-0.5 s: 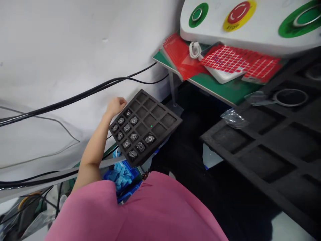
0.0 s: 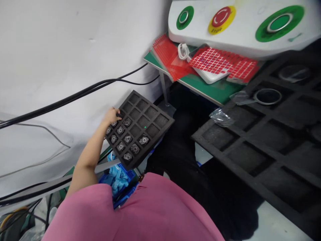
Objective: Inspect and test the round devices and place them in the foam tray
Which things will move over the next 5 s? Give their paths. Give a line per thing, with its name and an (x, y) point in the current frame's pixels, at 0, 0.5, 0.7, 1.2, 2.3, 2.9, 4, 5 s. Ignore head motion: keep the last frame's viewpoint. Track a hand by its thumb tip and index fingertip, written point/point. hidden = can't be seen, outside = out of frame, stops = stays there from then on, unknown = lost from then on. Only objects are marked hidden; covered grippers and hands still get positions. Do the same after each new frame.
round black smartwatch: (119, 115) (194, 130) (265, 168) (281, 181) (294, 191) (302, 198) outside outside
left hand: (123, 114)/(120, 113) (213, 131)/(213, 123) (293, 164)/(301, 169) (293, 179)/(315, 173) (311, 189)/outside outside outside (316, 210)/outside

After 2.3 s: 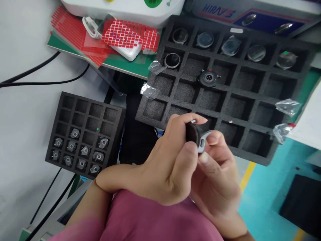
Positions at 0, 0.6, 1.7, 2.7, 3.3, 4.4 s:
round black smartwatch: (196, 139) (200, 141) (223, 141) (220, 145) (212, 150) (277, 140)
left hand: (195, 138)/(205, 123) (209, 121)/(216, 146) (208, 149)/(217, 138) (204, 150)/(214, 138) (199, 152)/(214, 136) (301, 135)/(276, 150)
right hand: (196, 150)/(209, 147) (222, 146)/(221, 129) (232, 143)/(231, 139) (224, 149)/(232, 140) (251, 162)/(231, 154) (263, 148)/outside

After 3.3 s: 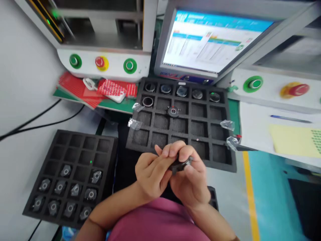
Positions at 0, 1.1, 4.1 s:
round black smartwatch: (181, 165) (224, 151) hidden
round black smartwatch: (173, 112) (173, 112) (169, 101)
left hand: (172, 167)/(178, 154) (224, 147)/(224, 159) (161, 103)/(169, 101)
right hand: (189, 167)/(183, 165) (212, 158)/(235, 136) unknown

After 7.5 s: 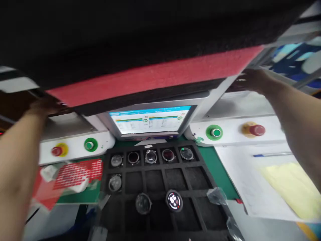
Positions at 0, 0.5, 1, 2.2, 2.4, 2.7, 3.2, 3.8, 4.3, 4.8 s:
round black smartwatch: (143, 203) (143, 203) (146, 203) hidden hidden hidden hidden hidden hidden outside
right hand: (251, 51)/(237, 66) (152, 146)/(158, 145) (145, 151)/(151, 145) unknown

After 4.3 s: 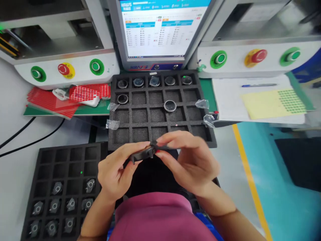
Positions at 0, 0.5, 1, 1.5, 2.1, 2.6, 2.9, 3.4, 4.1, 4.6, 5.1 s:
round black smartwatch: (143, 154) (147, 127) (153, 130) (148, 139) (147, 140) (145, 141) (145, 139) (134, 114) (138, 98) stops
round black smartwatch: (170, 106) (170, 106) (170, 106) (170, 106) (170, 106) (170, 106) (170, 106) (170, 106) (170, 106) (171, 104) (174, 118)
clear protective film: (202, 104) (202, 104) (202, 104) (178, 142) (152, 146) (150, 146) (151, 141) (137, 117) hidden hidden hidden
left hand: (138, 155)/(148, 144) (144, 131)/(147, 125) (156, 130)/(153, 130) (151, 131)/(156, 131) (132, 144)/(156, 135) (153, 148)/(156, 135) (146, 140)/(157, 137) (136, 114)/(136, 113) (140, 104)/(141, 102) (169, 111)/(175, 102) (182, 115)/(171, 117)
right hand: (157, 152)/(164, 147) (193, 143)/(192, 145) (215, 97)/(219, 96) (177, 139)/(187, 122) (156, 146)/(167, 131) (153, 146)/(165, 130) (151, 144)/(166, 127) (179, 128)/(187, 122) (240, 121)/(254, 122) (221, 118)/(235, 112) (192, 129)/(212, 118)

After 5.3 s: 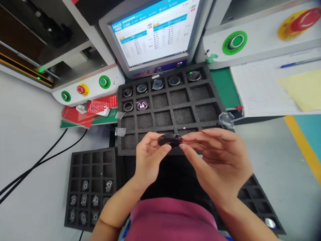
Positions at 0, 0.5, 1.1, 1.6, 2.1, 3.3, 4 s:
round black smartwatch: (170, 140) (160, 158) (155, 168) (153, 168) (148, 164) (163, 140) (168, 148)
clear protective film: (226, 120) (226, 120) (226, 120) (226, 120) (226, 120) (204, 143) (173, 149)
left hand: (174, 144)/(166, 141) (165, 164)/(156, 156) (158, 173)/(152, 164) (157, 174)/(152, 165) (152, 169)/(147, 162) (171, 140)/(166, 139) (159, 149)/(176, 148)
right hand: (180, 146)/(203, 134) (173, 163)/(198, 151) (168, 173)/(176, 168) (166, 169)/(171, 167) (161, 169)/(170, 161) (204, 139)/(239, 115) (172, 149)/(195, 132)

